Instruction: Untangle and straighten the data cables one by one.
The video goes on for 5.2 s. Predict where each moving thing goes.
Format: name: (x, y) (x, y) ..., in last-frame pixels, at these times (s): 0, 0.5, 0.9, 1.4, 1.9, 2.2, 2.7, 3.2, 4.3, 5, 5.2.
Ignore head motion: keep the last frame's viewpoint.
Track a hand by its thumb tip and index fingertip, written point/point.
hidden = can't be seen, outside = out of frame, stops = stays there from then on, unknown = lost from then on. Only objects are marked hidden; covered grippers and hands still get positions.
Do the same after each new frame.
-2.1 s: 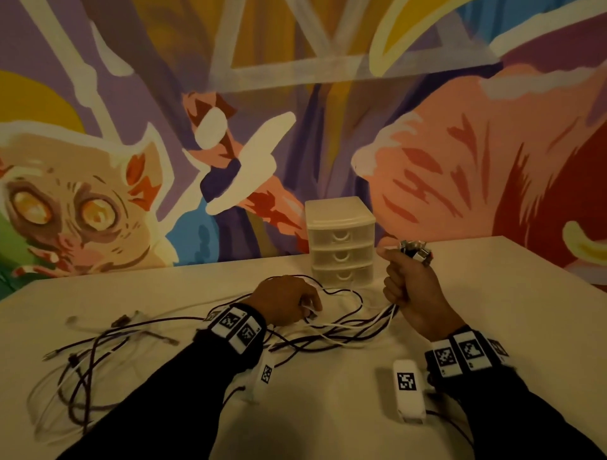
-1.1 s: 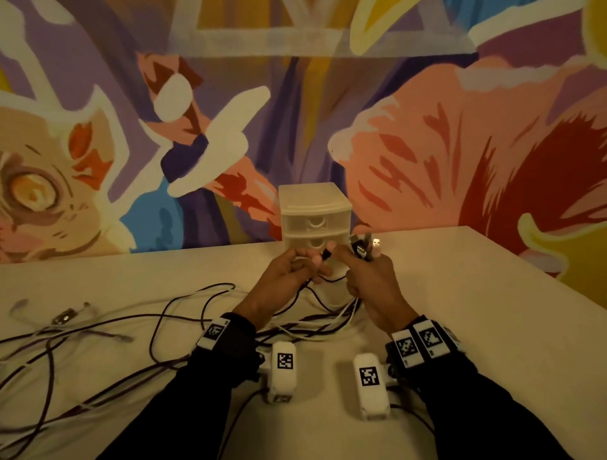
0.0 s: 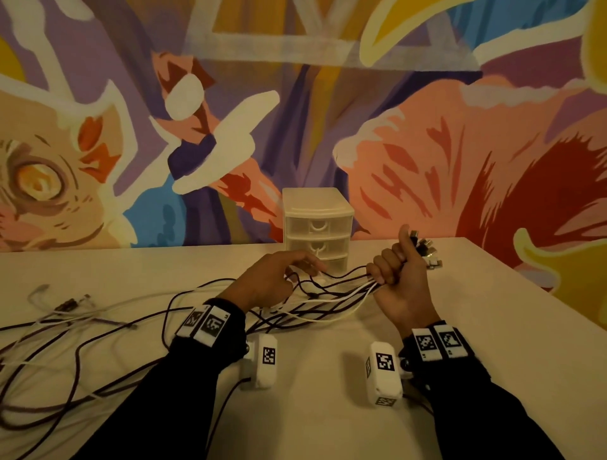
bundle of black and white data cables: (327, 304) (334, 298) (345, 292) (325, 307) (326, 317) (306, 319) (369, 283) (326, 301) (274, 226) (251, 250) (258, 252)
left hand: (285, 285)/(321, 269) (269, 290)/(292, 262) (326, 273)/(329, 251) (278, 229)/(273, 242) (167, 190)/(141, 206) (64, 234)/(59, 213) (383, 301)/(368, 309) (227, 247)/(193, 282) (180, 223)/(149, 262) (126, 270)/(116, 284) (136, 272)/(126, 269)
right hand: (403, 229)/(404, 261) (439, 232)/(438, 267) (442, 230)/(439, 264) (446, 234)/(445, 268) (466, 236)/(461, 271) (433, 225)/(436, 264) (421, 208)/(433, 249) (386, 221)/(402, 244) (354, 213)/(362, 222) (361, 232)/(362, 235) (362, 243)/(368, 244)

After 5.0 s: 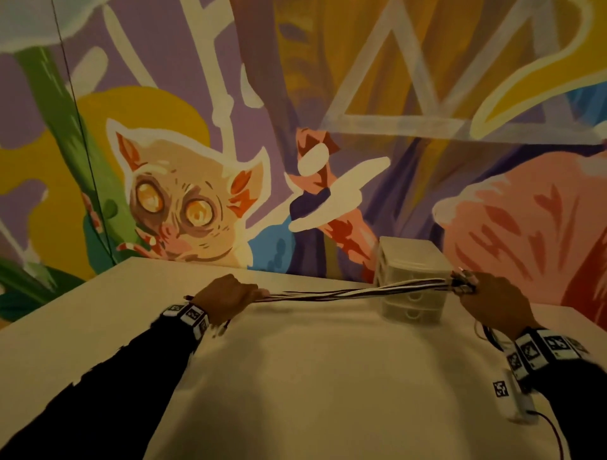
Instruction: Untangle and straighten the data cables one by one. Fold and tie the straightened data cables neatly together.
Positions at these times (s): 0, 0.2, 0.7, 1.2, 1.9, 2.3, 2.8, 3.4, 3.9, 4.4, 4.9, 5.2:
bundle of black and white data cables: (360, 292) (363, 294) (402, 327) (450, 329) (445, 362) (438, 371) (434, 372) (433, 365) (436, 364) (466, 337) (418, 310) (407, 317)
left hand: (267, 293)/(251, 301) (268, 294)/(257, 290) (290, 254)/(287, 260) (455, 306)/(445, 349) (518, 308)/(519, 308) (501, 319)/(489, 332) (501, 273)/(488, 304) (470, 310)/(458, 310) (441, 281)/(458, 332) (456, 330)/(439, 351) (411, 308)/(402, 323) (410, 316)/(399, 327)
right hand: (463, 291)/(464, 294) (463, 301)/(469, 303) (443, 241)/(459, 262) (486, 269)/(504, 295) (447, 324)/(448, 327) (441, 334)/(443, 332) (436, 331)/(451, 339) (424, 331)/(432, 324) (460, 305)/(471, 323) (482, 299)/(490, 328) (417, 310)/(433, 321) (398, 330)/(405, 310)

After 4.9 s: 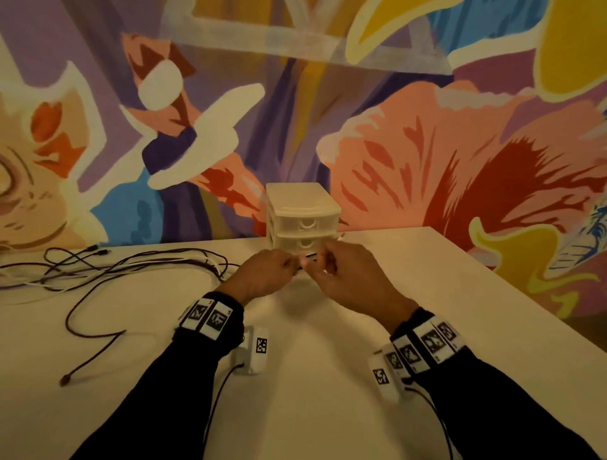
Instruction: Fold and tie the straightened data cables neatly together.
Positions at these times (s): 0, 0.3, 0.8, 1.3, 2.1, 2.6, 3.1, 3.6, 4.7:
bundle of black and white data cables: (307, 259) (298, 269) (285, 265) (285, 245) (297, 255) (313, 248) (327, 252) (329, 249) (342, 256)
left hand: (302, 257)/(295, 274) (300, 268)/(289, 282) (284, 245)/(268, 268) (273, 222)/(257, 253) (284, 242)/(283, 268) (298, 245)/(291, 276) (305, 250)/(303, 281) (298, 249)/(290, 285) (338, 245)/(349, 245)
right hand: (305, 261)/(322, 268) (290, 284)/(296, 261) (280, 254)/(297, 288) (295, 229)/(300, 262) (306, 249)/(303, 272) (333, 243)/(326, 265) (313, 248)/(313, 277) (336, 242)/(348, 269) (305, 260)/(325, 281)

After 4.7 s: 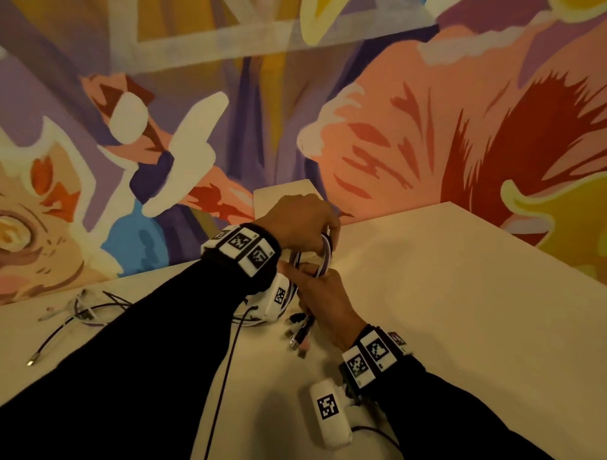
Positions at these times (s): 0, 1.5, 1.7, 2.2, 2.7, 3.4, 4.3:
bundle of black and white data cables: (324, 258) (333, 292) (332, 292) (335, 281) (315, 290) (328, 289) (357, 299)
left hand: (320, 246)/(333, 243) (323, 309)/(323, 292) (308, 300)/(304, 313) (167, 287)/(156, 290) (172, 326)/(180, 260) (322, 319)/(324, 275) (342, 299)/(298, 314)
right hand: (285, 268)/(303, 288) (341, 239)/(363, 262) (349, 242)/(367, 262) (376, 233)/(391, 257) (369, 232)/(382, 258) (354, 234)/(368, 260) (366, 232)/(362, 257)

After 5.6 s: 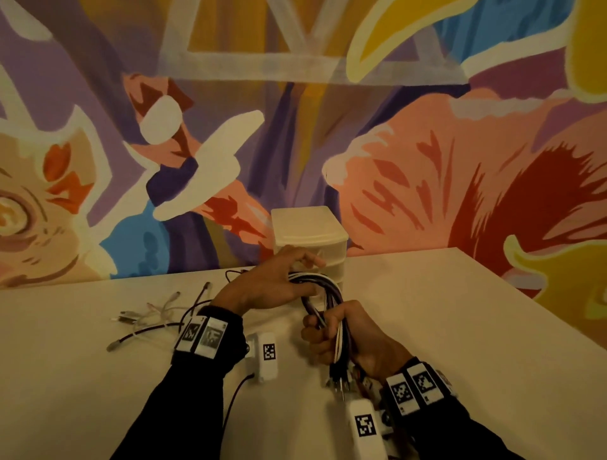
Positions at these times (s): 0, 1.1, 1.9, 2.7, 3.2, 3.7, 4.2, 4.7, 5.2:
bundle of black and white data cables: (332, 302) (317, 311) (313, 309) (326, 295) (348, 277) (351, 277) (365, 277) (376, 261) (386, 265)
left hand: (317, 290)/(322, 265) (312, 288)/(311, 273) (306, 302)/(308, 291) (307, 252)/(309, 267) (334, 239)/(330, 252) (334, 242)/(342, 261) (350, 253)/(361, 259) (357, 259)/(355, 291) (359, 274)/(366, 285)
right hand: (325, 337)/(317, 322) (289, 329)/(282, 346) (305, 288)/(325, 338) (318, 276)/(336, 327) (370, 249)/(358, 305) (363, 252)/(354, 306) (360, 255)/(348, 309) (395, 249)/(373, 297) (412, 248)/(391, 298)

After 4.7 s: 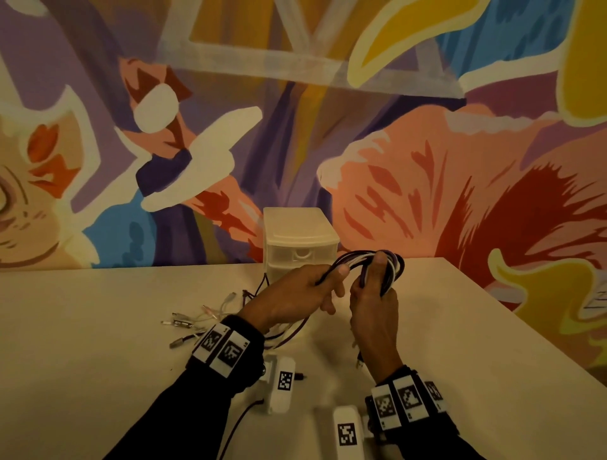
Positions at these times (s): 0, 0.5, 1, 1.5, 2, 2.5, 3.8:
bundle of black and white data cables: (365, 266) (374, 270) (343, 267) (350, 266) (351, 280) (341, 281) (339, 273)
left hand: (346, 262)/(342, 294) (348, 278)/(353, 289) (328, 218)/(327, 257) (344, 241)/(331, 276) (338, 241)/(341, 259) (344, 275)/(336, 257) (345, 237)/(348, 233)
right hand: (384, 255)/(360, 301) (401, 255)/(377, 303) (357, 255)/(352, 306) (365, 253)/(360, 302) (307, 301)/(327, 322) (313, 300)/(316, 321) (315, 290)/(339, 304)

